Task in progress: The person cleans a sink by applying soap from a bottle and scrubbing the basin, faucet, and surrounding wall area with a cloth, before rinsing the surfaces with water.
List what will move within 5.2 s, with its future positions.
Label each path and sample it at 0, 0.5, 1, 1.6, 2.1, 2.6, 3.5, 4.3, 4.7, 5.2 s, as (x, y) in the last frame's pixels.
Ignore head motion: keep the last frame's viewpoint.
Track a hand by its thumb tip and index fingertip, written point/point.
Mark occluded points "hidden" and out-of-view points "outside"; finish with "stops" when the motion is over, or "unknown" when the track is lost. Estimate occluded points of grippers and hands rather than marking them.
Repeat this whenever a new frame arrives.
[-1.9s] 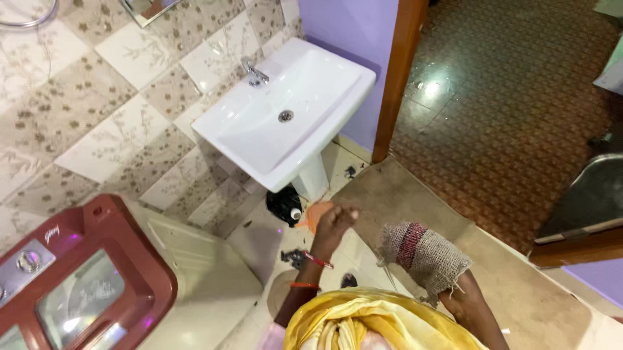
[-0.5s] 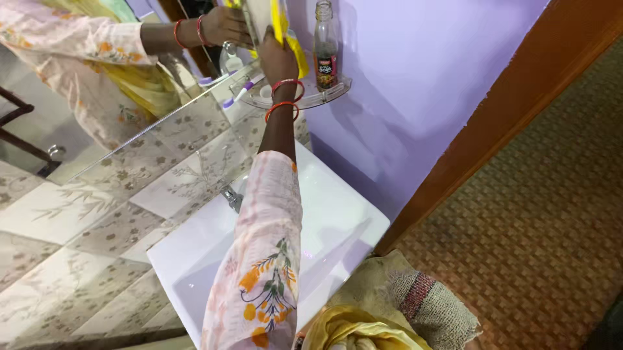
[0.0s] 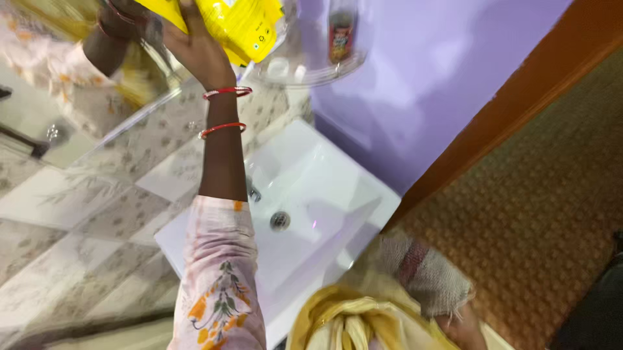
burlap scrubbing cloth: (421, 272) (376, 218) (326, 234) (340, 248) (349, 245) (354, 255) (354, 256) (350, 258) (351, 251) (347, 246)
yellow hand wash refill pouch: (234, 24) (312, 218) (350, 286) (358, 296) (347, 298) (326, 290) (315, 285) (312, 281) (314, 282) (288, 257)
left hand: (183, 2)/outside (299, 230)/(310, 224) (342, 295)/(355, 297) (347, 298)/(359, 298) (342, 291)/(353, 292) (326, 297)/(334, 296) (305, 287)/(321, 290) (304, 274)/(318, 276) (309, 297)/(322, 284) (263, 275)/(293, 259)
right hand: (460, 255)/(451, 249) (382, 211)/(372, 200) (365, 239)/(353, 237) (376, 245)/(364, 245) (383, 242)/(370, 241) (357, 239)/(346, 236) (353, 240)/(341, 237) (348, 245)/(337, 242) (348, 238)/(340, 234) (343, 228)/(336, 227)

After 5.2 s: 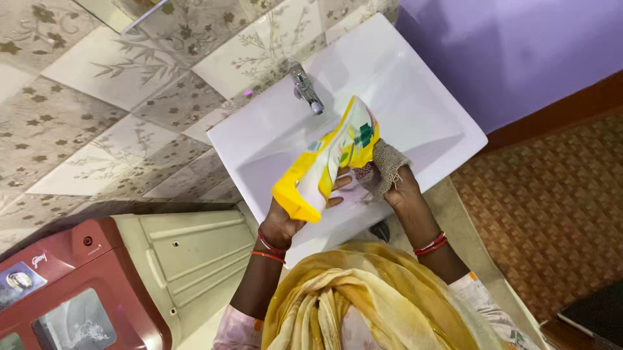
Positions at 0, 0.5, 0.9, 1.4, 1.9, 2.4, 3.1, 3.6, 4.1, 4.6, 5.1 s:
burlap scrubbing cloth: (383, 165) (375, 137) (391, 140) (396, 147) (378, 149) (374, 153) (371, 151) (381, 149) (368, 151) (384, 162) (386, 174)
yellow hand wash refill pouch: (328, 160) (335, 94) (360, 110) (335, 102) (325, 103) (324, 109) (327, 114) (335, 110) (327, 113) (328, 62) outside
left hand: (299, 175)/(332, 164) (335, 119)/(334, 105) (303, 126)/(336, 113) (345, 121)/(337, 101) (336, 114)/(328, 97) (329, 115)/(328, 104) (339, 134)/(336, 110) (345, 134)/(343, 113) (346, 122)/(341, 105) (301, 75)/(300, 71) outside
right hand: (383, 146)/(375, 144) (372, 117)/(364, 113) (382, 127)/(381, 121) (406, 116)/(394, 107) (389, 122)/(372, 115) (389, 129)/(375, 123) (383, 130)/(371, 123) (387, 113)/(375, 109) (374, 128)/(363, 122) (397, 142)/(386, 137) (400, 153)/(386, 150)

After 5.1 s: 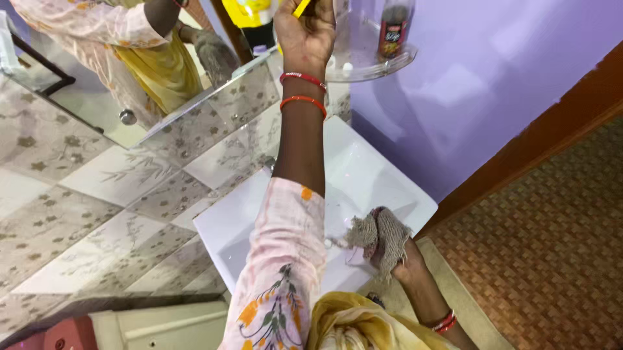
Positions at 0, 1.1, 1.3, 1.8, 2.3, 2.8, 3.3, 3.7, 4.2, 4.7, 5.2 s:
burlap scrubbing cloth: (380, 238) (382, 226) (360, 226) (334, 215) (324, 209) (321, 213) (335, 216) (330, 209) (331, 212) (346, 206) (360, 199)
chrome faucet handle: (269, 163) (287, 174) (290, 176) (293, 172) (296, 168) (295, 168) (284, 170) stops
right hand: (388, 217)/(375, 216) (391, 205)/(379, 204) (368, 206)/(357, 205) (332, 195)/(326, 195) (322, 189)/(317, 189) (325, 190)/(318, 192) (346, 205)/(346, 202) (325, 191)/(319, 177) (327, 193)/(323, 183) (349, 192)/(347, 186) (366, 187)/(368, 182)

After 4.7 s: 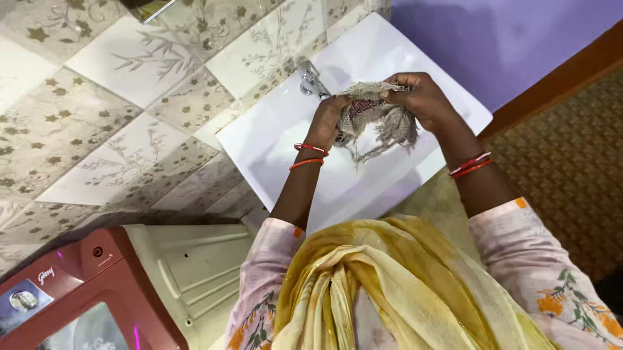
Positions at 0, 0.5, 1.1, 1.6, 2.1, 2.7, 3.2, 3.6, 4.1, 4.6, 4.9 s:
burlap scrubbing cloth: (375, 115) (393, 108) (409, 115) (410, 78) (422, 122) (327, 194) (353, 166) (323, 170) (345, 149) (321, 166) (321, 166)
left hand: (348, 95)/(355, 98) (370, 96)/(369, 96) (397, 102)/(398, 106) (388, 84)/(388, 74) (316, 153)/(308, 148) (281, 211)/(262, 204) (284, 199)/(266, 192) (280, 194)/(256, 193) (274, 195)/(253, 193) stops
right hand: (382, 96)/(381, 90) (404, 91)/(406, 86) (415, 115)/(419, 89) (426, 97)/(417, 64) (429, 140)/(413, 128) (334, 197)/(319, 195) (357, 174)/(354, 165) (336, 180)/(311, 174) (351, 170)/(334, 153) (318, 149)/(314, 141) (298, 79)/(288, 60)

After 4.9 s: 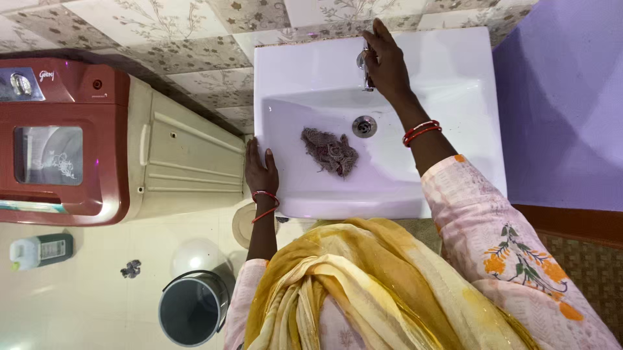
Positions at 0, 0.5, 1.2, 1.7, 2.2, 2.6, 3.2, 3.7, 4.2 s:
burlap scrubbing cloth: (330, 152) (330, 152) (408, 170) (411, 119) (460, 127) (333, 163) (472, 117) (401, 146) (305, 145)
chrome faucet handle: (370, 44) (395, 37) stops
left hand: (268, 150)/(253, 138) (270, 154)/(256, 141) (275, 150)/(259, 136) (280, 151)/(262, 138) stops
right hand: (364, 52)/(367, 24) (400, 74)/(400, 60) (405, 180)/(397, 176) (399, 133)/(395, 117) (452, 149)/(446, 132) (341, 193)/(335, 175) (449, 144)/(456, 121) (400, 160)/(390, 149) (314, 173)/(302, 147)

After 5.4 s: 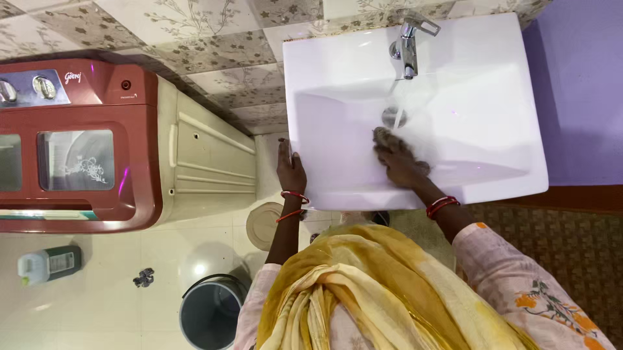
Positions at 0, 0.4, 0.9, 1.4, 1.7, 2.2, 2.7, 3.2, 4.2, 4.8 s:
burlap scrubbing cloth: (391, 145) (317, 134) (291, 137) (379, 177) (457, 141) (435, 111) (479, 143) (441, 155) (420, 47) (454, 51)
chrome faucet handle: (423, 25) (423, 25) (423, 25) (423, 25) (423, 25) (423, 25) (418, 26) (420, 26) (400, 30) (400, 30)
left hand: (294, 153)/(285, 139) (286, 164)/(277, 152) (276, 159)/(273, 151) (320, 136)/(304, 123) (382, 95)/(365, 74) (429, 62)/(404, 31) (433, 24)/(407, 4) (424, 35)/(413, 2) (293, 144)/(271, 138) (291, 133)/(279, 133)
right hand: (382, 169)/(370, 150) (323, 159)/(312, 136) (301, 157)/(284, 137) (385, 184)/(362, 169) (454, 158)/(444, 134) (439, 126)/(435, 102) (482, 167)/(471, 139) (441, 175)/(424, 158) (414, 70)/(412, 44) (452, 73)/(445, 50)

